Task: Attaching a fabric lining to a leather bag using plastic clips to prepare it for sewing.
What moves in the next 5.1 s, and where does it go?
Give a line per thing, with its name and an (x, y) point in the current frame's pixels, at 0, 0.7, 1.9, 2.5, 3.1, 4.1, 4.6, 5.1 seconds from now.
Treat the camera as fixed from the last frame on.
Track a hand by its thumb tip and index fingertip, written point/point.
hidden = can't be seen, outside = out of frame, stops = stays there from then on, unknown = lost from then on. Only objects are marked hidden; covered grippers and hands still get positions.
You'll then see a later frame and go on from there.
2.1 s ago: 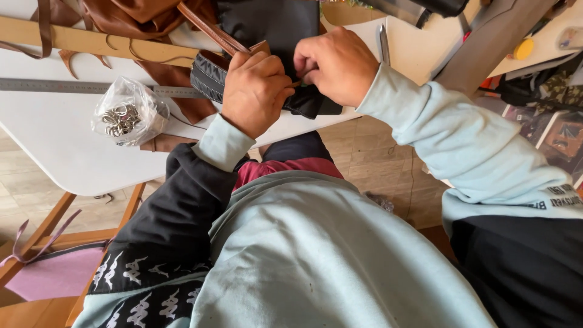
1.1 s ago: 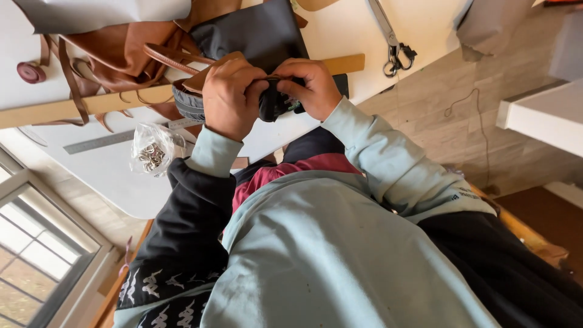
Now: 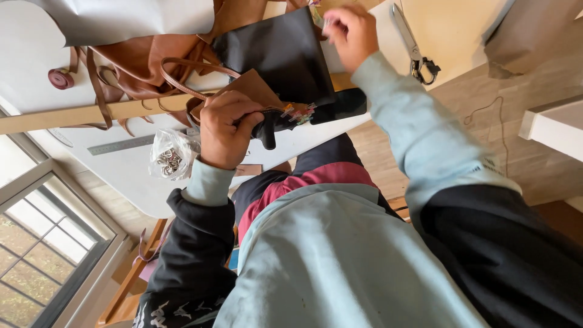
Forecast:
brown leather bag with black lining: (251, 105) (252, 105) (235, 119) (268, 111) (244, 105) (266, 102) (256, 107) (262, 107)
green plastic clip: (325, 29) (282, 102) (270, 102) (284, 87) (294, 77) (301, 75) (297, 73) (304, 73)
left hand: (261, 111)/(263, 110) (268, 112)/(267, 111) (232, 115)/(223, 107) (267, 64)/(267, 47) (212, 108)/(183, 100) (201, 110)/(201, 112) (203, 106)/(197, 104) (206, 97)/(198, 98)
right hand: (327, 28)/(324, 21) (282, 110)/(289, 102) (279, 107)/(283, 106) (304, 82)/(306, 83) (280, 73)/(280, 67) (235, 91)/(243, 90) (249, 98)/(252, 110) (277, 126)/(270, 144)

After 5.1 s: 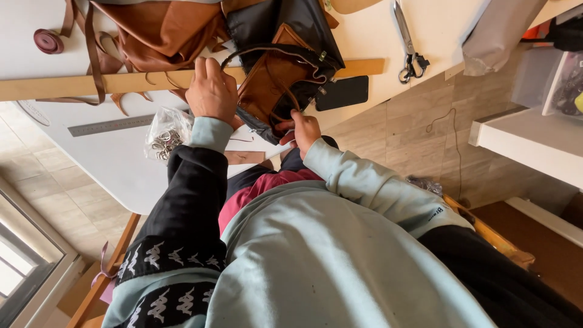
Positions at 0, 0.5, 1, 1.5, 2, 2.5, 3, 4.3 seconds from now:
brown leather bag with black lining: (278, 89) (275, 87) (288, 89) (287, 88) (256, 172) (282, 319) (274, 302) (315, 182)
green plastic clip: (322, 56) hidden hidden hidden hidden hidden hidden (355, 150)
left hand: (223, 75)/(216, 75) (231, 79)/(221, 55) (271, 40)/(273, 43) (255, 86)/(263, 49) (267, 191)/(249, 175) outside/(263, 322) (287, 323)/(272, 318) (331, 213)/(305, 224)
right hand: (290, 110)/(281, 128) (317, 51)/(324, 66) (304, 55)/(299, 42) (296, 87)/(293, 76) (286, 175)/(274, 170) (295, 301)/(286, 296) (299, 294)/(299, 291) (336, 34)/(332, 21)

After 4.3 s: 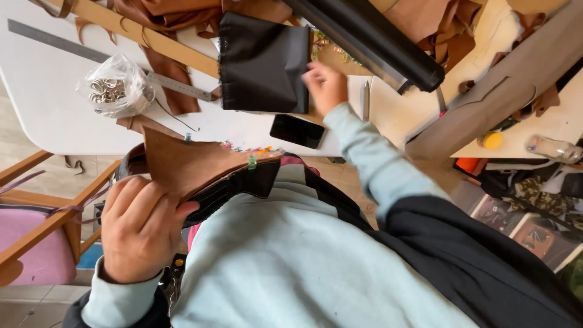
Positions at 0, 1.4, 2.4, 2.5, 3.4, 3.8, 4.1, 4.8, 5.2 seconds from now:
brown leather bag with black lining: (200, 173) (147, 230) (125, 240) (127, 238) (154, 215) (147, 218) (157, 226) (155, 218) (170, 197)
green plastic clip: (251, 163) (207, 214) hidden hidden hidden hidden hidden hidden (219, 180)
green plastic clip: hidden (232, 161) (178, 239) (177, 237) (187, 227) hidden hidden hidden (204, 189)
left hand: (197, 206)/(171, 208) (158, 267)/(142, 263) (158, 276)/(142, 272) (160, 273)/(143, 267) (195, 226)/(171, 242) (193, 226)/(174, 243) (181, 257)/(164, 235) (151, 238)/(152, 234) (164, 217)/(162, 222)
right hand: (306, 78)/(307, 67) (233, 157)/(231, 156) (172, 230)/(184, 235) (168, 231)/(184, 234) (184, 211)/(196, 225) (180, 219)/(182, 232) (181, 240)/(185, 228) (189, 228)/(187, 209) (340, 60)/(346, 51)

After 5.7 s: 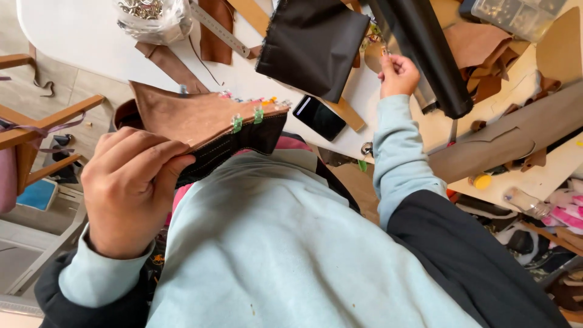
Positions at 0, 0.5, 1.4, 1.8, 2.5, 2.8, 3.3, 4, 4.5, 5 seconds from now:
brown leather bag with black lining: (202, 128) (209, 134) (206, 127) (225, 138) (235, 130) (229, 122) (239, 113) (211, 119) (220, 136) (206, 124)
green plastic clip: (259, 115) (260, 120) hidden hidden hidden hidden hidden hidden hidden (276, 121)
green plastic clip: (237, 123) (238, 126) hidden hidden hidden hidden hidden hidden hidden (258, 118)
yellow plastic clip: (384, 52) (371, 37) hidden hidden hidden hidden hidden hidden hidden (240, 117)
left hand: (194, 147)/(186, 154) (195, 146)/(185, 154) (222, 135)/(219, 134) (214, 134)/(213, 119) (210, 113)/(214, 105) (215, 102)/(207, 104) (211, 83)/(218, 73) (193, 104)/(204, 89) (204, 125)/(212, 116) (188, 129)/(188, 127)
right hand: (384, 57)/(386, 57) (372, 39)/(373, 24) (224, 153)/(231, 131) (231, 135)/(245, 129) (246, 112)/(255, 111) (239, 110)/(242, 106) (244, 83)/(251, 87) (225, 111)/(229, 105) (236, 131)/(237, 123) unknown

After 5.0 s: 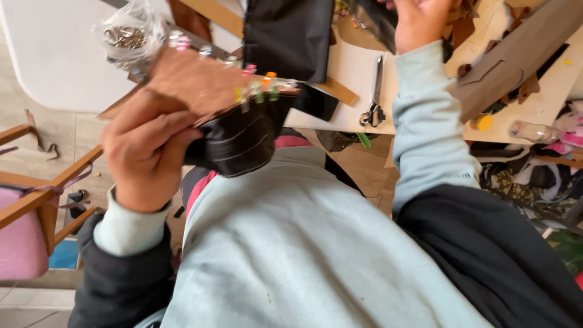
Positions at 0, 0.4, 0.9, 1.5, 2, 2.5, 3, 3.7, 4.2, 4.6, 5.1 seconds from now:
brown leather bag with black lining: (214, 109) (231, 110) (219, 110) (203, 125) (155, 143) (140, 154) (190, 155) (209, 121) (196, 125) (209, 143) (212, 161)
green plastic clip: (273, 92) (273, 84) (272, 82) (266, 102) hidden hidden hidden hidden hidden hidden hidden
green plastic clip: (257, 93) (257, 87) (262, 86) (254, 106) hidden hidden hidden hidden hidden hidden hidden
yellow plastic clip: (241, 97) (240, 94) (252, 88) (245, 110) (231, 122) hidden hidden hidden hidden hidden hidden
orange plastic clip: hidden hidden hidden outside (207, 119) (220, 133) (210, 129) (258, 97) hidden hidden hidden
left hand: (200, 117)/(199, 117) (206, 121)/(202, 120) (219, 115)/(220, 115) (209, 136)/(212, 131) (215, 137)/(211, 142) (211, 133)/(202, 153) (162, 146)/(147, 129) (196, 116)/(182, 112) (185, 120)/(171, 141) (208, 155)/(182, 156) (212, 174)/(192, 173)

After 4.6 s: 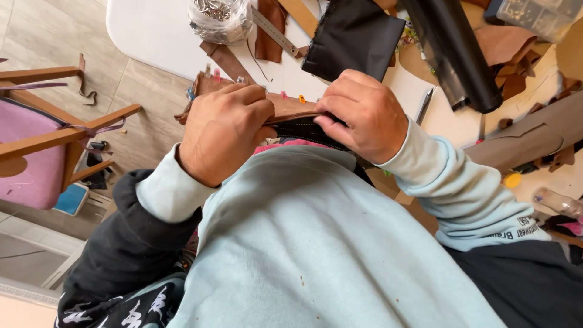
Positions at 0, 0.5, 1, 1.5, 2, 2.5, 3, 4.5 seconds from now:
brown leather bag with black lining: (287, 117) (284, 133) (282, 136) (282, 135) (273, 113) (281, 107) (277, 110) (276, 123)
yellow plastic clip: hidden hidden hidden hidden (327, 99) (333, 82) (332, 89) hidden
orange plastic clip: hidden hidden hidden hidden (331, 105) (337, 89) (340, 94) hidden
green plastic clip: hidden hidden hidden hidden hidden (402, 42) (352, 75) hidden
left hand: (277, 128)/(258, 122) (279, 145)/(261, 140) (271, 140)/(252, 142) (274, 140)/(254, 142) (267, 121)/(256, 129) (281, 110)/(269, 121) (279, 114)/(259, 125) (210, 113)/(168, 57)
right hand: (313, 112)/(320, 110) (295, 139)/(310, 129) (312, 139)/(318, 132) (317, 136)/(321, 131) (398, 68)/(400, 62) (400, 48)/(404, 44) (347, 76)/(360, 73) (306, 117)/(312, 109)

